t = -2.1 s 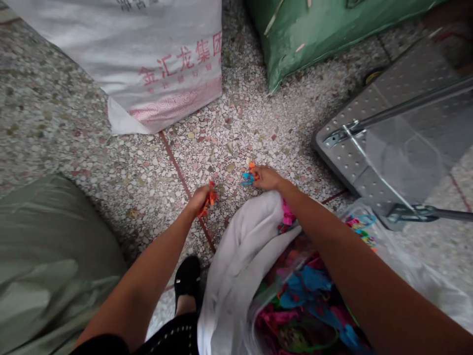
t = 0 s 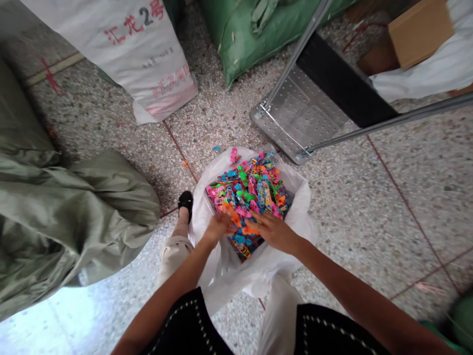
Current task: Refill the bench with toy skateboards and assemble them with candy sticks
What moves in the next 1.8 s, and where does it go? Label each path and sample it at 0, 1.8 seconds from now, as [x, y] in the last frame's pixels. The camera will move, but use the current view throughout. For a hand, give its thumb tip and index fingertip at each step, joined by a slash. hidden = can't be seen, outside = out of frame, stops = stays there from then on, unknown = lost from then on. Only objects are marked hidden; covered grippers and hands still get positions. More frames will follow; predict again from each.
small blue toy piece: [217, 149] [236, 145]
left hand: [235, 214]/[232, 219] [198, 169]/[195, 166]
right hand: [264, 230]/[247, 226] [232, 148]/[234, 149]

